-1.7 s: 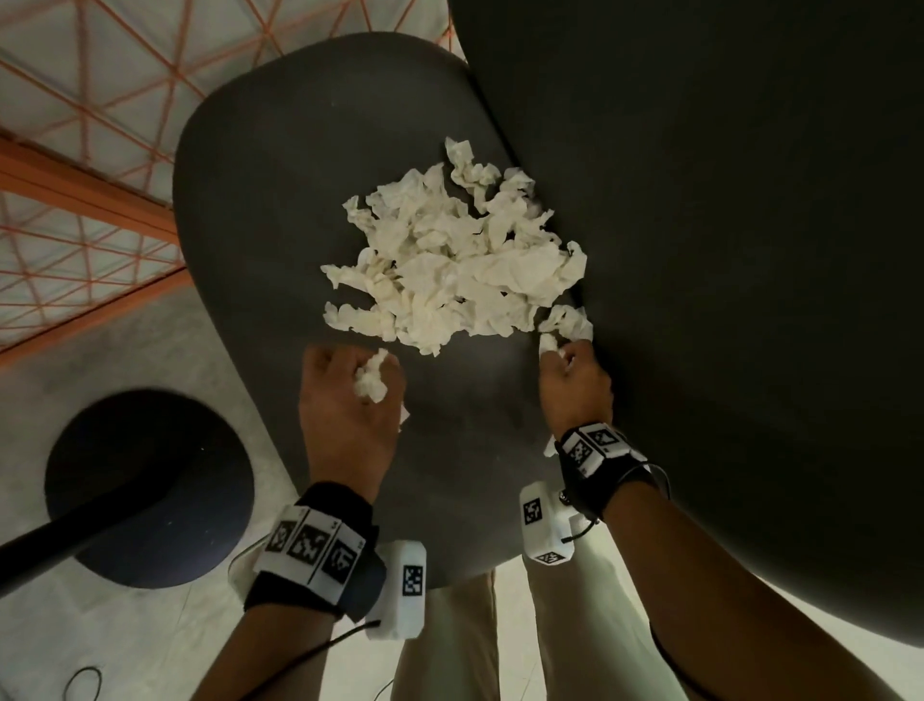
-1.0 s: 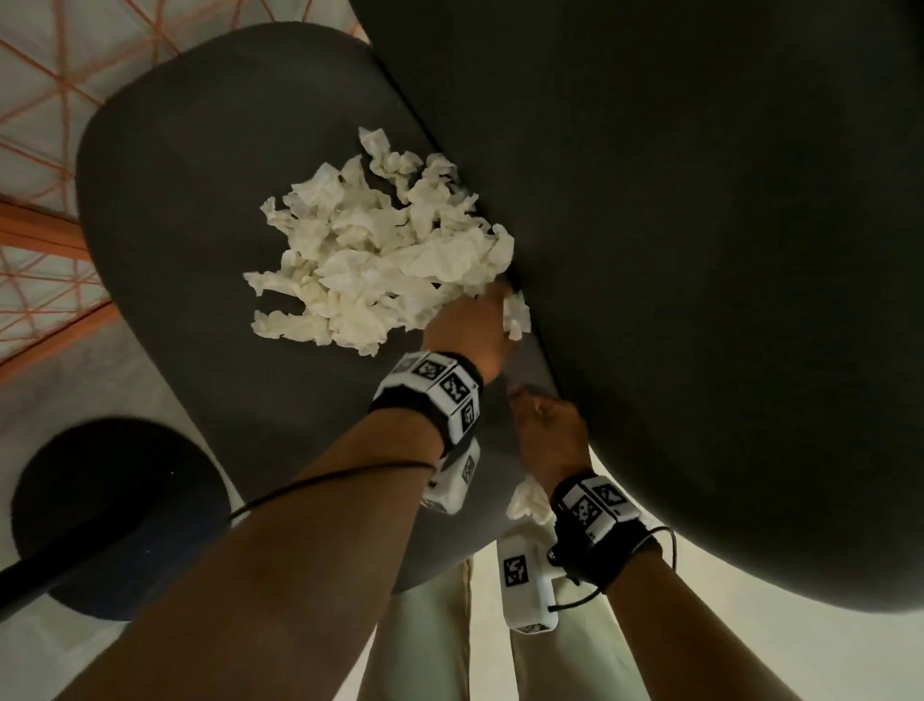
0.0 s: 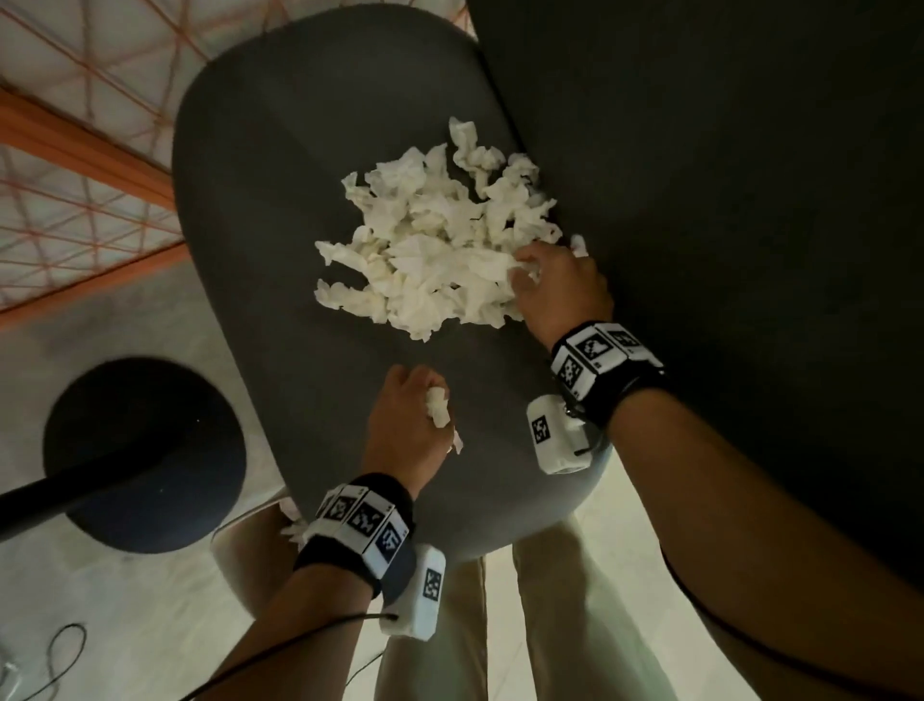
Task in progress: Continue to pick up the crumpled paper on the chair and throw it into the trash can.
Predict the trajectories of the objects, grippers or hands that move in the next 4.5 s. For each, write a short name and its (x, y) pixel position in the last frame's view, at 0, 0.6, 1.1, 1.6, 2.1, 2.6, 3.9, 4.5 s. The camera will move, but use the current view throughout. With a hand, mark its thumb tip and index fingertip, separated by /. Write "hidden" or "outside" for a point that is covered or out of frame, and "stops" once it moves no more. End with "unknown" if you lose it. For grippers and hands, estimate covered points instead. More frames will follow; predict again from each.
small wad of crumpled white paper: (437, 408) (365, 423) (340, 437) (391, 434) (317, 536) outside hidden hidden
bunch of crumpled white paper: (557, 428) (541, 401) (486, 412) (414, 396) (383, 464) hidden hidden hidden
left hand: (444, 415)/(445, 400) (389, 383)/(384, 419) (358, 425)/(364, 417) (419, 424)/(411, 412) (324, 490)/(342, 526) (214, 687)/outside (270, 625)/(250, 604) (340, 499)/(345, 478)
right hand: (512, 267)/(514, 246) (526, 289)/(537, 318) (487, 307)/(464, 306) (388, 357)/(399, 364) (368, 460)/(357, 457) (245, 594)/(300, 638) (279, 613)/(267, 602) (367, 444)/(341, 449)

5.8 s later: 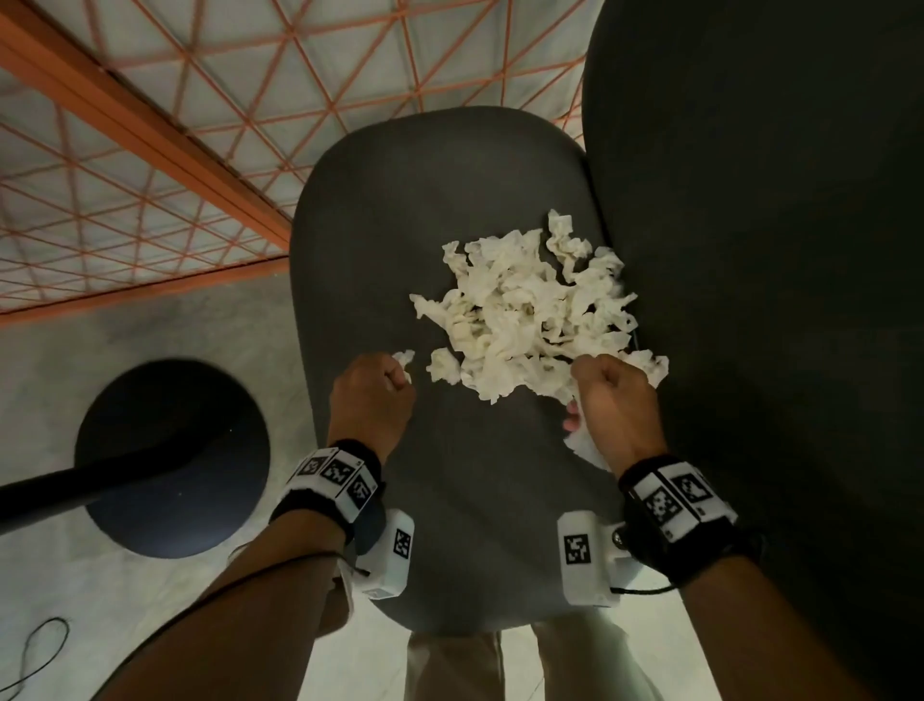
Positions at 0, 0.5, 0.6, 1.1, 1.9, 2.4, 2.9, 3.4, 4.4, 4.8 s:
small wad of crumpled white paper: (403, 361) (442, 365) (440, 365) (418, 363) (408, 343) (474, 373) (447, 362) (482, 393) (490, 422) (484, 454)
bunch of crumpled white paper: (583, 434) (534, 353) (536, 343) (552, 336) (585, 350) (560, 362) (606, 439) (607, 456) (613, 457) (545, 452)
left hand: (405, 378)/(402, 388) (434, 358)/(424, 366) (457, 365)/(428, 355) (426, 363)/(418, 367) (410, 352)/(409, 347) (498, 370)/(465, 359) (454, 366)/(449, 371) (498, 389)/(488, 412) (474, 420)/(474, 417) (512, 455)/(504, 434)
right hand: (574, 368)/(580, 393) (512, 342)/(526, 347) (516, 316)/(528, 350) (531, 328)/(538, 329) (565, 324)/(563, 350) (544, 364)/(559, 343) (605, 363)/(599, 364) (609, 361)/(599, 386) (613, 408)/(610, 395) (564, 419)/(561, 388)

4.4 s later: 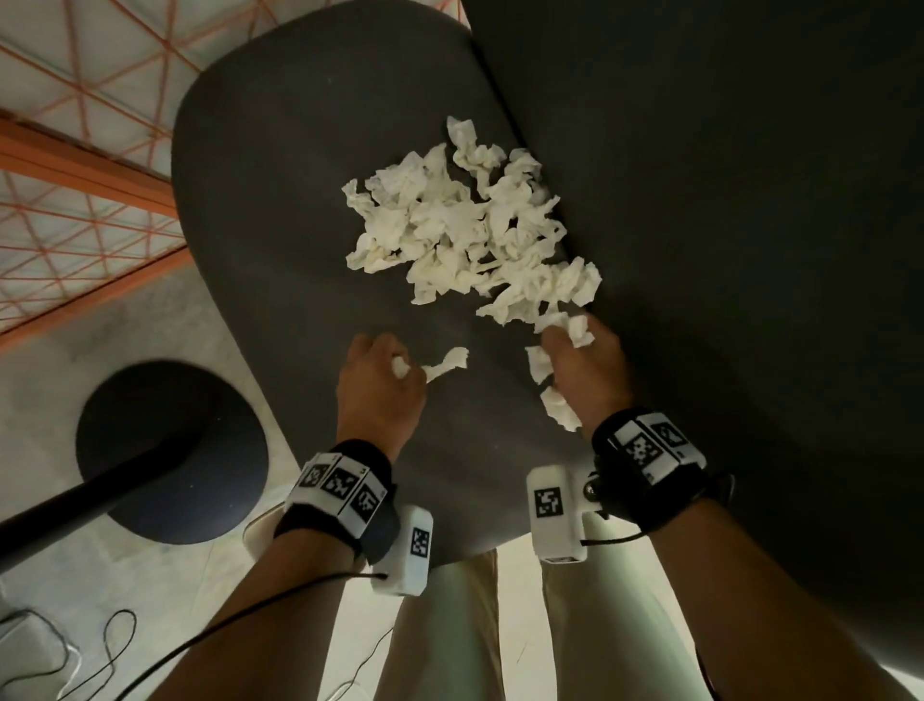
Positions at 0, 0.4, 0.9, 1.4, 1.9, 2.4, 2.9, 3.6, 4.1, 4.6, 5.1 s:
small wad of crumpled white paper: (426, 367) (423, 401) (413, 399) (367, 435) hidden hidden hidden hidden hidden hidden hidden
bunch of crumpled white paper: (553, 376) (489, 384) (437, 368) (431, 396) (458, 486) (364, 641) (322, 597) hidden hidden hidden hidden
left hand: (411, 368)/(407, 366) (450, 396)/(439, 377) (436, 392)/(438, 387) (384, 447)/(388, 438) (361, 539)/(407, 574) (348, 679)/(352, 689) (312, 616)/(311, 612) (288, 632)/(287, 610) (371, 564)/(371, 552) (403, 379)/(408, 360) (386, 241)/(372, 197)
right hand: (545, 326)/(542, 313) (500, 347)/(494, 316) (409, 348)/(410, 352) (399, 317)/(402, 377) (396, 404)/(421, 457) (318, 613)/(331, 613) (278, 601)/(297, 584) (292, 588)/(297, 572) (384, 544)/(366, 547) (455, 323)/(438, 322) (437, 222)/(436, 195)

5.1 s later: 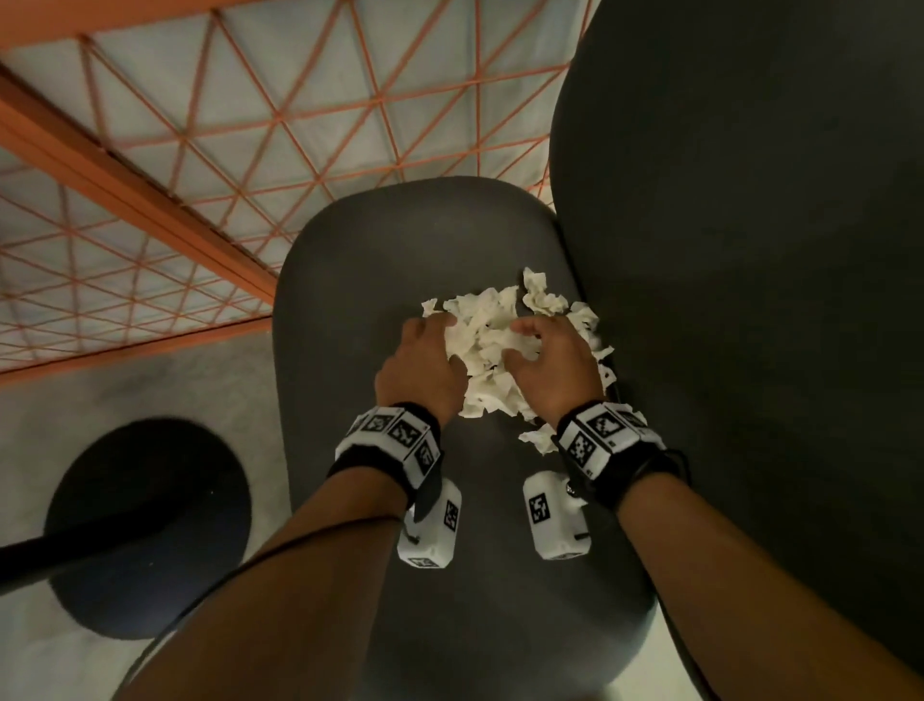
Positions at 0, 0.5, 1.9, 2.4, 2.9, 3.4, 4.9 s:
small wad of crumpled white paper: (432, 309) (425, 318) (431, 321) (404, 331) (456, 372) (413, 432) (419, 549)
bunch of crumpled white paper: (520, 344) (516, 326) (536, 335) (496, 329) (549, 386) (511, 398) (560, 536)
left hand: (457, 356)/(452, 318) (423, 320)/(432, 310) (432, 328)/(436, 318) (406, 349)/(396, 359) (466, 373)/(449, 384) (403, 416)/(413, 413) (424, 561)/(431, 556)
right hand: (506, 349)/(509, 327) (529, 322)/(512, 335) (522, 339)/(513, 332) (483, 326)/(486, 321) (530, 397)/(520, 378) (495, 395)/(495, 388) (507, 460)/(519, 476)

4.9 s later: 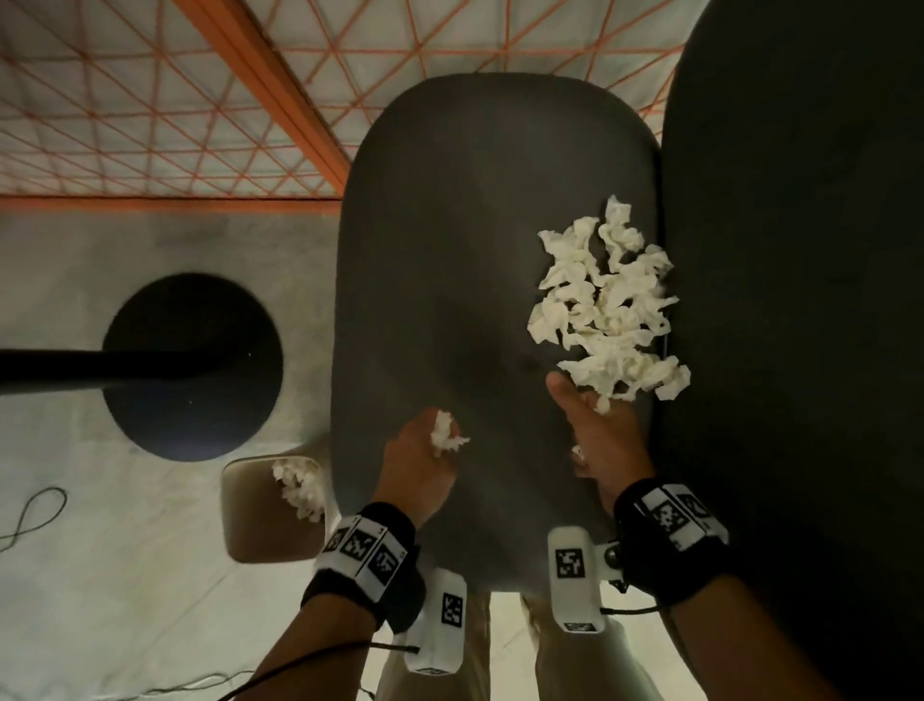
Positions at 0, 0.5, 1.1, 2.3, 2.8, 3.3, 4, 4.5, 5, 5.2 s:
small wad of crumpled white paper: (446, 434) (411, 575) hidden hidden hidden hidden hidden hidden hidden hidden
bunch of crumpled white paper: (580, 452) (530, 523) hidden hidden hidden hidden hidden hidden hidden hidden
small wad of crumpled white paper: hidden hidden hidden hidden hidden (550, 319) (550, 319) (543, 313) (516, 264) (552, 238)
bunch of crumpled white paper: hidden hidden hidden hidden hidden hidden hidden (579, 295) (620, 279) (580, 296)
left hand: (448, 445)/(457, 441) (435, 557)/(443, 571) (287, 700)/outside (265, 544)/(233, 507) (277, 595)/(264, 566) (374, 551)/(375, 519) (548, 345)/(543, 323) (537, 316)/(550, 302) (537, 254)/(524, 266) (552, 239)/(567, 222)
right hand: (551, 374)/(555, 394) (507, 453)/(511, 516) (314, 634)/(353, 684) (261, 502)/(268, 479) (297, 587)/(289, 577) (429, 534)/(411, 525) (609, 326)/(598, 311) (579, 301)/(575, 279) (632, 271)/(620, 309) (612, 270)/(592, 289)

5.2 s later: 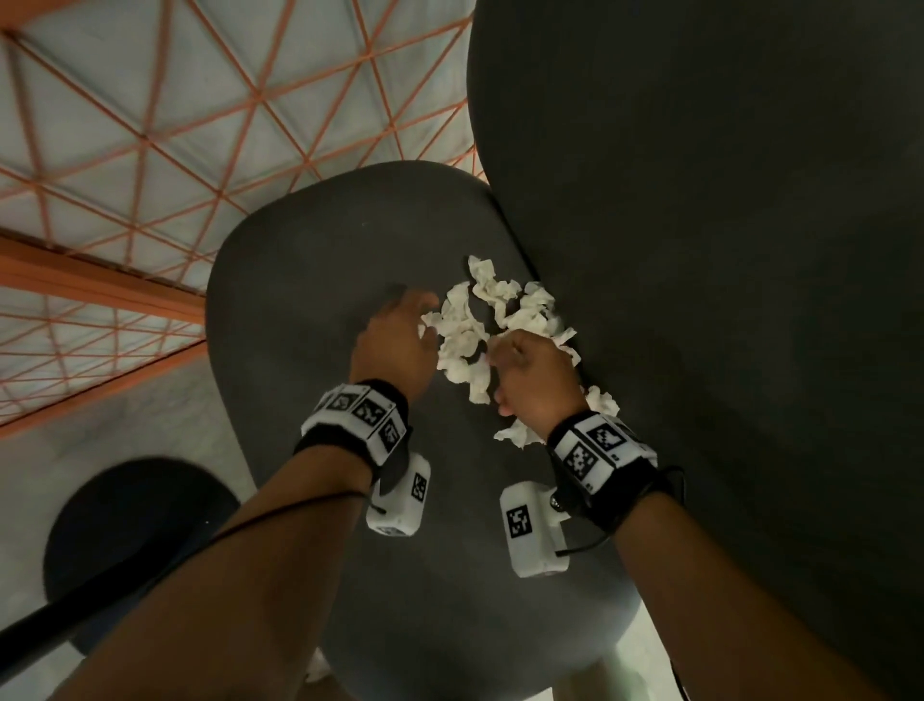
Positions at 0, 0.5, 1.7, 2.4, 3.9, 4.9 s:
small wad of crumpled white paper: (429, 325) (403, 328) (481, 342) (432, 429) (404, 490) outside
bunch of crumpled white paper: (478, 376) (448, 343) (569, 373) (516, 330) (543, 506) (520, 614)
left hand: (429, 328)/(435, 304) (406, 318)/(395, 334) (493, 320)/(496, 315) (425, 404)/(433, 380) (429, 473)/(408, 491) (424, 690)/outside
right hand: (496, 339)/(487, 363) (445, 349)/(452, 340) (548, 383)/(546, 370) (510, 333)/(519, 308) (509, 397)/(513, 412) (461, 515)/(474, 569)

